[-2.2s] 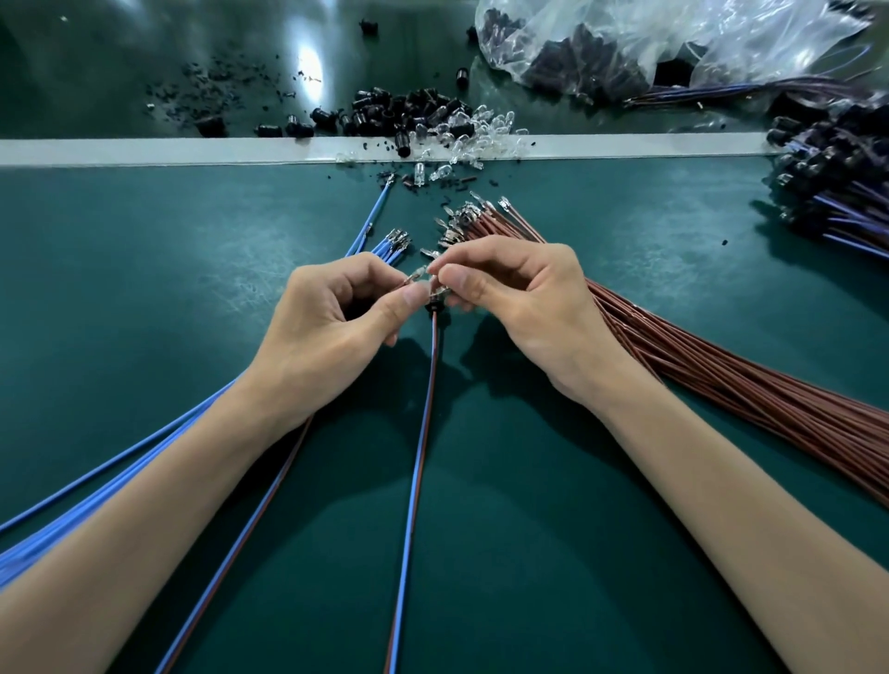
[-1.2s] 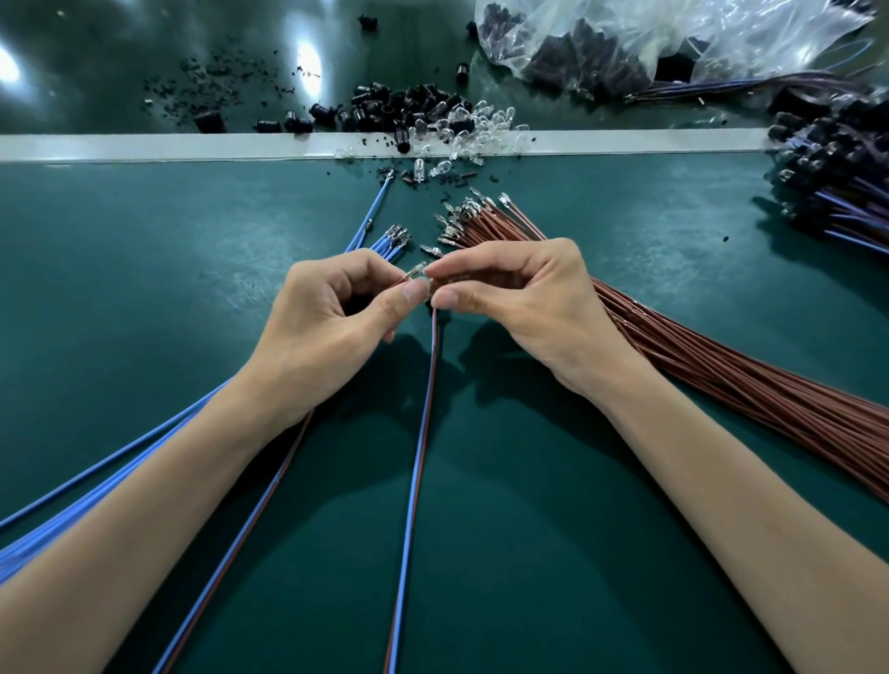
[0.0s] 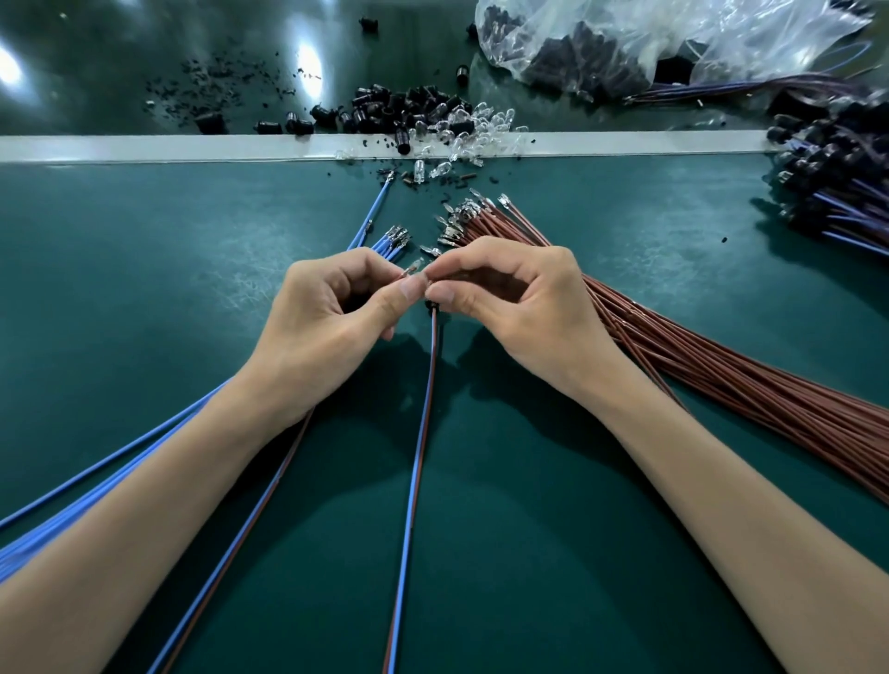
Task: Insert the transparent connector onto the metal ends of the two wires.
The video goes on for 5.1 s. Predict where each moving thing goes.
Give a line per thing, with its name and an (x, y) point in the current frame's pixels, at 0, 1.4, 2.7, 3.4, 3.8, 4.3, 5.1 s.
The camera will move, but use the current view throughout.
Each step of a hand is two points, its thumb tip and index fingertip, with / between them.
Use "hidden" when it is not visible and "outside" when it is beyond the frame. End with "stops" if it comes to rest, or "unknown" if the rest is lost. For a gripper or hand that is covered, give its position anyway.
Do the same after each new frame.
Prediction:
blue and brown wire pair: (274, 481) (287, 450) (296, 431) (313, 418) (334, 417) (364, 419) (391, 446)
transparent connector: (415, 268) (437, 284) (454, 266) (520, 202) (524, 202) (521, 201) (524, 190)
black housing: hidden (350, 352) (369, 329) (424, 256) (433, 270) (442, 286) (466, 307)
left hand: (424, 276)/(414, 297) (428, 295)/(418, 298) (400, 279)/(420, 284) (414, 261)/(415, 312) (432, 289)/(425, 299) (429, 298)/(435, 338) (463, 339)/(458, 361)
right hand: (427, 290)/(425, 267) (427, 287)/(433, 256) (450, 275)/(454, 238) (507, 218)/(516, 182) (507, 214)/(512, 189) (507, 215)/(498, 181) (519, 212)/(516, 170)

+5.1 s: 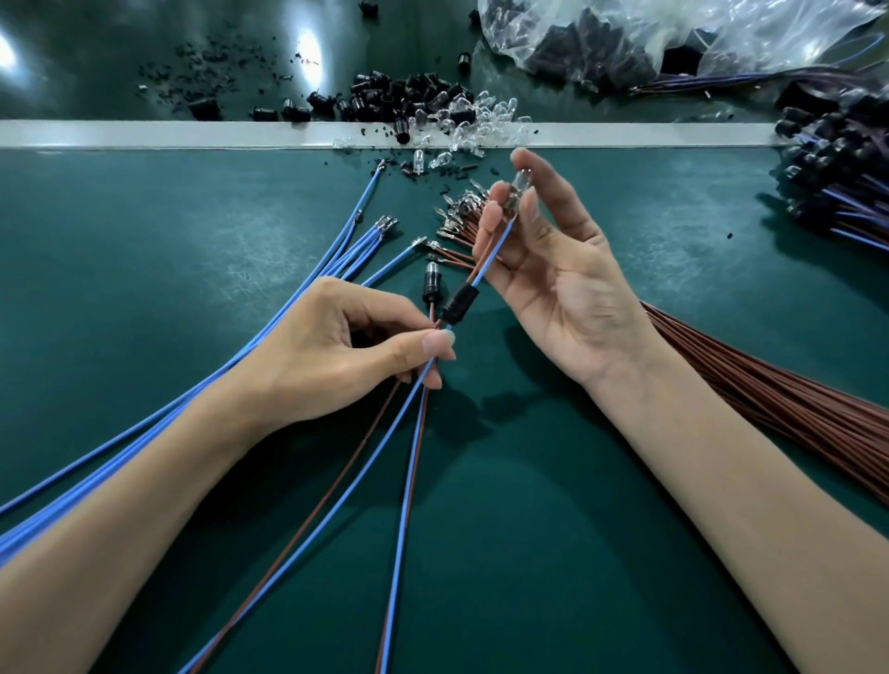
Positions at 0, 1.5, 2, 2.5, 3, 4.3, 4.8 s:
blue and brown wire pair: (381, 445) (347, 456) (322, 461) (268, 462) (259, 463) (267, 445) (265, 440)
transparent connector: (521, 182) (465, 218) (455, 235) (465, 258) hidden (472, 288) (474, 285)
black housing: (460, 303) (437, 272) (427, 272) (435, 279) (444, 302) (442, 287) (446, 285)
left hand: (456, 336)/(450, 358) (431, 282)/(449, 322) (412, 272)/(435, 317) (420, 276)/(420, 323) (431, 288)/(414, 352) (410, 272)/(400, 331) (409, 272)/(379, 331)
right hand: (515, 205)/(513, 161) (458, 236)/(457, 202) (444, 257)/(450, 224) (438, 286)/(449, 242) (410, 320)/(419, 298) (407, 295)/(428, 279) (408, 293)/(438, 285)

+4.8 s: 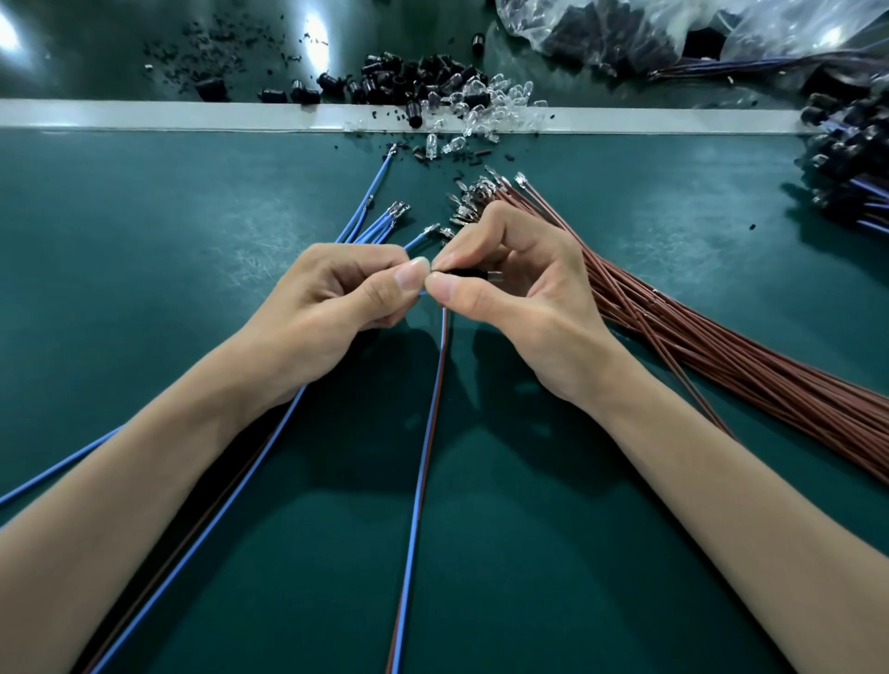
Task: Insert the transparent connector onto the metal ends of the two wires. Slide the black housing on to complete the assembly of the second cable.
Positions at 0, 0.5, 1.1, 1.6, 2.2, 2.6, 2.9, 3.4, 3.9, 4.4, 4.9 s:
blue and brown wire pair: (278, 431) (277, 428) (474, 436) (493, 460) (484, 469) stops
transparent connector: (495, 275) (491, 231) (488, 190) (439, 225) hidden hidden hidden (454, 242) stops
black housing: (467, 274) (463, 273) (478, 212) (439, 244) (451, 254) stops
black housing: hidden hidden hidden hidden hidden hidden hidden (415, 256) (378, 226) (172, 180) (289, 186)
brown wire: hidden hidden hidden hidden hidden hidden hidden hidden (480, 267) (389, 183) (478, 138)
left hand: (426, 261)/(394, 321) (428, 260)/(385, 320) (485, 339)/(445, 371) (463, 335)/(473, 329) (469, 319)/(433, 357) (405, 236)/(363, 188) (412, 239)/(411, 230) (448, 256)/(429, 269) (417, 223)/(426, 232) (188, 157)/(234, 178) (318, 179)/(350, 167)
right hand: (424, 282)/(456, 274) (428, 283)/(456, 276) (468, 217)/(491, 194) (457, 243)/(460, 255) (425, 113)/(408, 107) (370, 172)/(380, 169) (428, 254)/(438, 240) (520, 237)/(536, 243) (435, 262)/(438, 247) (518, 238)/(548, 244) (530, 184)/(517, 230)

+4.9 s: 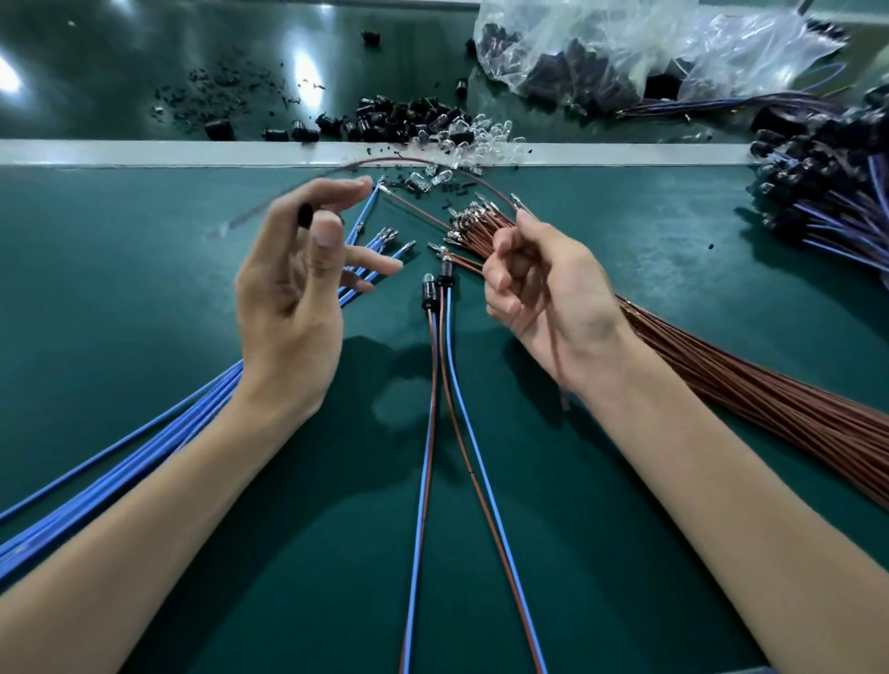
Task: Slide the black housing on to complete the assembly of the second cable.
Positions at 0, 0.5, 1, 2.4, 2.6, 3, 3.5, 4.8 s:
black housing: (306, 215) (462, 341) (443, 315) (410, 289) (416, 300) hidden hidden (421, 292)
brown wire: (465, 172) (533, 229) (528, 231) (578, 218) (569, 191) (527, 222) (448, 288) (358, 423)
left hand: (331, 209)/(357, 199) (485, 334)/(489, 325) (469, 314)/(455, 311) (445, 280)/(428, 291) (454, 294)/(434, 321) (455, 303)/(438, 345) (456, 300)/(453, 339) (451, 288)/(439, 312)
right hand: (512, 211)/(501, 250) (536, 186)/(479, 206) (531, 188)/(487, 206) (453, 242)/(443, 236) (480, 221)/(476, 242) (476, 226)/(487, 248) (438, 264)/(443, 278) (448, 253)/(442, 282)

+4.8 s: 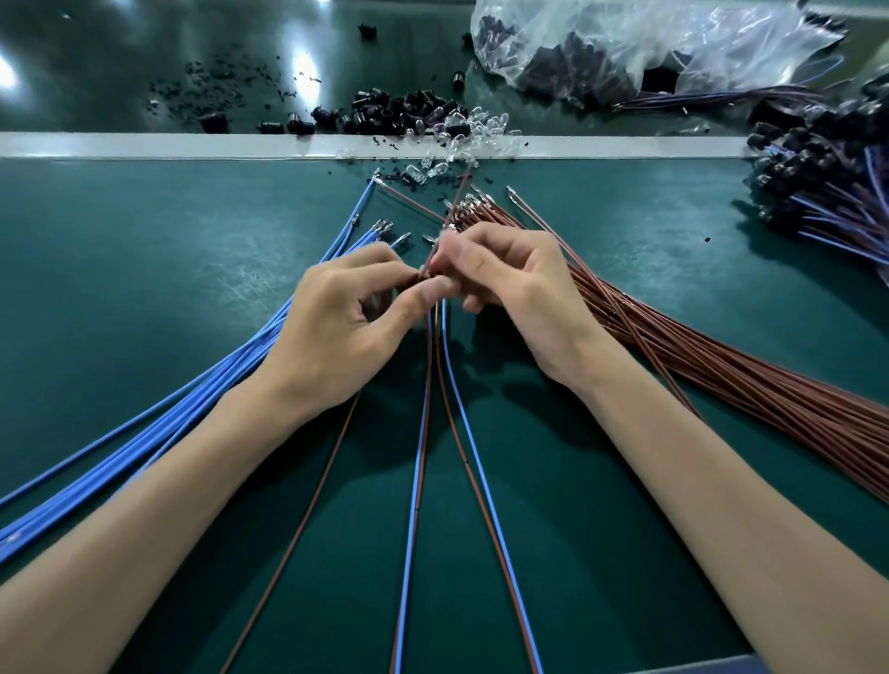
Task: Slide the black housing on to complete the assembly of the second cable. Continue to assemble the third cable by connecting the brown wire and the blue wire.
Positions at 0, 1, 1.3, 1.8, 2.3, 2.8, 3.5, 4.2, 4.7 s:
black housing: (413, 282) (359, 285) (348, 259) (378, 270) (384, 296) (385, 279) (387, 285) (387, 282) (393, 275)
brown wire: (350, 413) (313, 440) (316, 429) (318, 434) (314, 444) (312, 445) (313, 446) (316, 443) (318, 439)
blue wire: hidden hidden (199, 394) (212, 414) (233, 393) (424, 262) (437, 263) (544, 187) (592, 175)
left hand: (443, 277)/(432, 303) (383, 274)/(382, 270) (377, 244)/(374, 244) (415, 260)/(410, 239) (425, 280)/(417, 280) (420, 265)/(412, 276) (427, 271)/(422, 276) (431, 264)/(438, 276) (438, 268)/(446, 260)
right hand: (440, 242)/(433, 272) (447, 233)/(437, 272) (444, 240)/(432, 275) (438, 253)/(426, 245) (595, 182)/(579, 188) (473, 211)/(484, 180) (517, 187)/(503, 203) (460, 223)/(456, 233) (486, 199)/(480, 212)

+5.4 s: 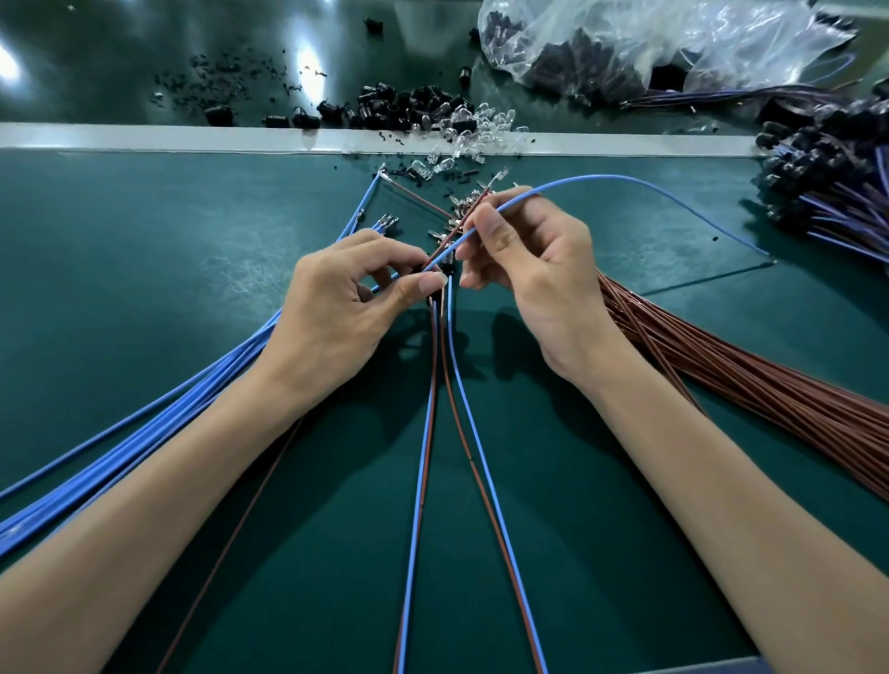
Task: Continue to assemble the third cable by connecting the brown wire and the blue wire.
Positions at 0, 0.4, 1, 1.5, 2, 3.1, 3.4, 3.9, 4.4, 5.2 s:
black housing: (410, 274) (417, 266) (428, 270) (430, 267) (435, 266) (435, 273) (437, 287) stops
brown wire: (288, 442) (301, 429) (290, 429) (299, 428) (292, 429) (292, 433) (298, 438) (299, 444) (302, 445) (314, 449)
blue wire: (597, 177) (609, 173) (611, 166) (594, 199) (572, 203) (579, 154) (535, 183) (469, 234) (455, 268) (369, 375)
left hand: (444, 274)/(441, 263) (448, 284)/(432, 243) (441, 278)/(445, 250) (442, 281)/(446, 257) (443, 276)/(442, 266) (443, 282)/(435, 267) (451, 294)/(445, 288) (449, 303)/(436, 298) (453, 307)/(434, 301) (457, 307)/(436, 301)
right hand: (474, 213)/(470, 218) (482, 206)/(479, 217) (486, 208)/(484, 222) (434, 251)/(440, 251) (472, 200)/(453, 221) (510, 182)/(496, 218) (486, 201)/(477, 231) (435, 255)/(436, 277) (456, 226)/(445, 251) (448, 238)/(438, 261)

